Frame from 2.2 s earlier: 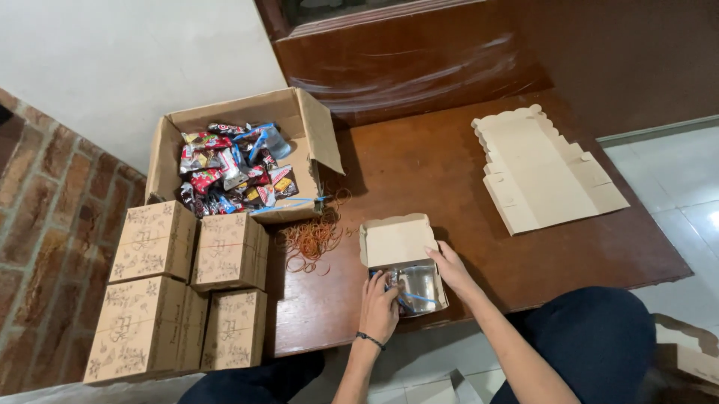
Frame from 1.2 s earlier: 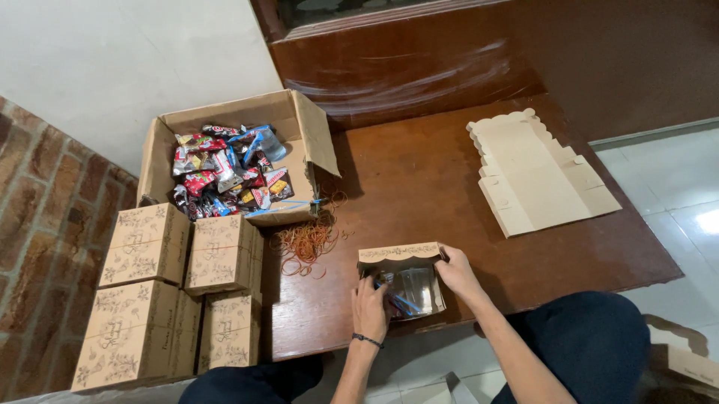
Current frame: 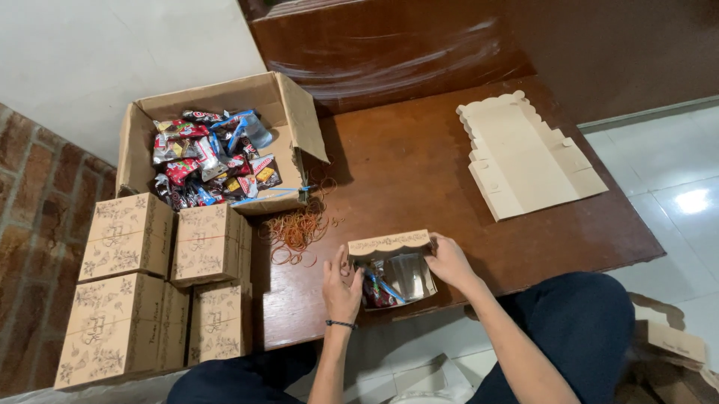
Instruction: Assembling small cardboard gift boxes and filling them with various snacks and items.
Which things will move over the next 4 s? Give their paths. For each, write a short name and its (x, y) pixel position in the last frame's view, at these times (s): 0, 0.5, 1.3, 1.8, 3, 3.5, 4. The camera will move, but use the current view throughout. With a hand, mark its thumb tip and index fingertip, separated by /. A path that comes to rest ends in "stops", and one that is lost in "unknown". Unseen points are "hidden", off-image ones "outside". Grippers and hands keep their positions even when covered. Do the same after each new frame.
left hand: (356, 270)/(342, 249) (348, 275)/(356, 256) (369, 303)/(362, 268) (371, 313)/(360, 270) (368, 305)/(363, 271) (366, 306)/(361, 270) (377, 309)/(360, 269)
right hand: (428, 255)/(419, 247) (425, 264)/(413, 243) (445, 286)/(421, 255) (439, 295)/(420, 258) (433, 288)/(414, 256) (423, 297)/(416, 258) (422, 281)/(417, 261)

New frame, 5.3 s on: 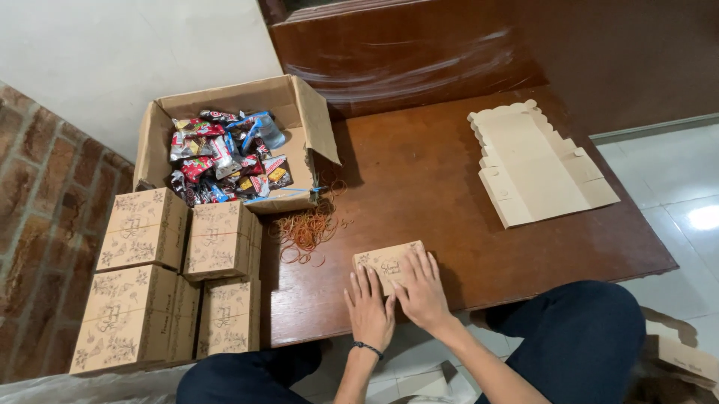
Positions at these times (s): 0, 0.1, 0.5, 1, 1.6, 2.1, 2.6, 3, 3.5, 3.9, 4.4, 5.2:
left hand: (393, 294)/(371, 271) (393, 298)/(370, 272) (392, 277)/(382, 251) (384, 272)/(374, 252) (374, 273)/(366, 250) (368, 271)/(356, 248) (369, 272)/(346, 254) (372, 273)/(349, 254) (359, 271)/(335, 259) (364, 273)/(350, 258) (339, 267)/(333, 258) (332, 246)/(328, 241)
right hand: (395, 284)/(402, 256) (390, 289)/(395, 258) (372, 277)/(376, 250) (371, 281)/(379, 251) (389, 278)/(399, 246) (407, 266)/(421, 235) (411, 264)/(422, 238) (414, 265)/(421, 241) (421, 260)/(436, 237) (411, 261)/(416, 241) (423, 257)/(420, 245) (426, 253)/(420, 248)

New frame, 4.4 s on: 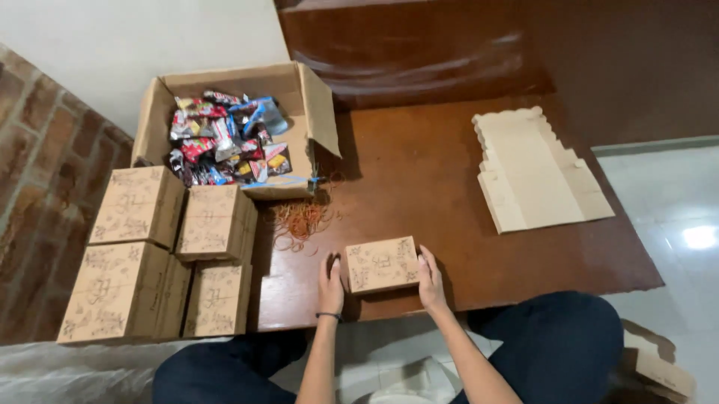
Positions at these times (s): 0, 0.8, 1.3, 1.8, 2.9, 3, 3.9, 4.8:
thin orange rubber band: hidden hidden hidden (320, 235) (330, 267) (326, 278) (376, 282) (372, 288)
left hand: (337, 260)/(331, 250) (330, 238)/(327, 233) (327, 240)/(327, 238) (332, 239)/(324, 231) (318, 261)/(316, 259) (317, 269)/(312, 265) (377, 287)/(377, 283) (371, 291)/(369, 275)
right hand: (421, 256)/(419, 244) (424, 252)/(419, 247) (426, 252)/(419, 248) (427, 253)/(421, 248) (439, 255)/(436, 245) (446, 256)/(447, 244) (391, 281)/(387, 262) (381, 291)/(370, 289)

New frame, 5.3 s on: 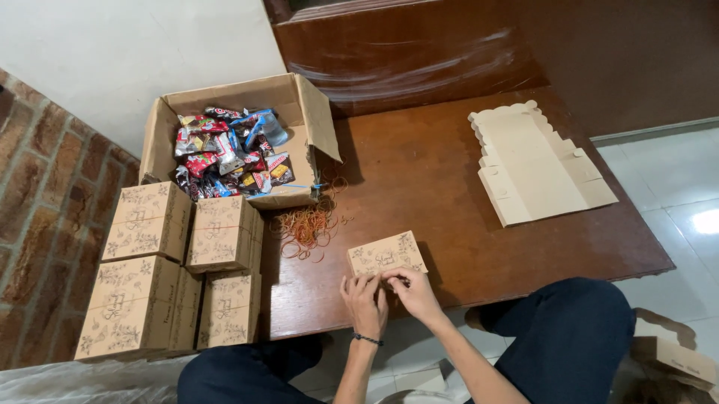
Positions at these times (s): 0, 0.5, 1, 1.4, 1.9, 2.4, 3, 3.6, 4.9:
small floral-printed cardboard gift box: (388, 259) (388, 259) (388, 259) (386, 262) (382, 268) (385, 269) (389, 269) (384, 269) (396, 271)
thin orange rubber band: (383, 281) (388, 269) (411, 245) (415, 254) (404, 264) (401, 264) (398, 266) (387, 268) (398, 266)
left hand: (381, 288)/(382, 274) (375, 257)/(373, 239) (388, 227)/(393, 224) (399, 227)/(399, 231) (400, 240)/(399, 241) (398, 233)/(396, 235) (392, 232)/(390, 233) (388, 234)/(382, 231) (381, 259)/(383, 249)
right hand: (392, 283)/(383, 280) (398, 278)/(398, 262) (411, 281)/(434, 247) (420, 283)/(432, 255) (430, 283)/(426, 246) (401, 287)/(411, 248) (410, 286)/(414, 261) (408, 287)/(409, 269) (430, 265)/(415, 266)

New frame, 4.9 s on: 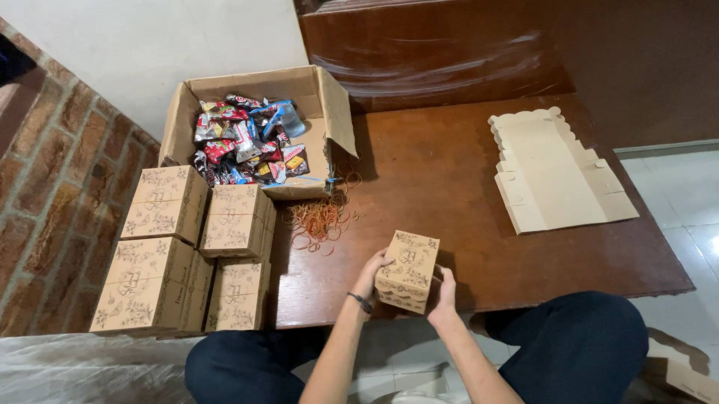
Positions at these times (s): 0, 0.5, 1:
left hand: (393, 258)/(394, 247) (383, 271)/(381, 258) (376, 278)/(369, 254)
right hand: (440, 267)/(425, 267) (439, 263)/(437, 261) (430, 262)/(419, 251)

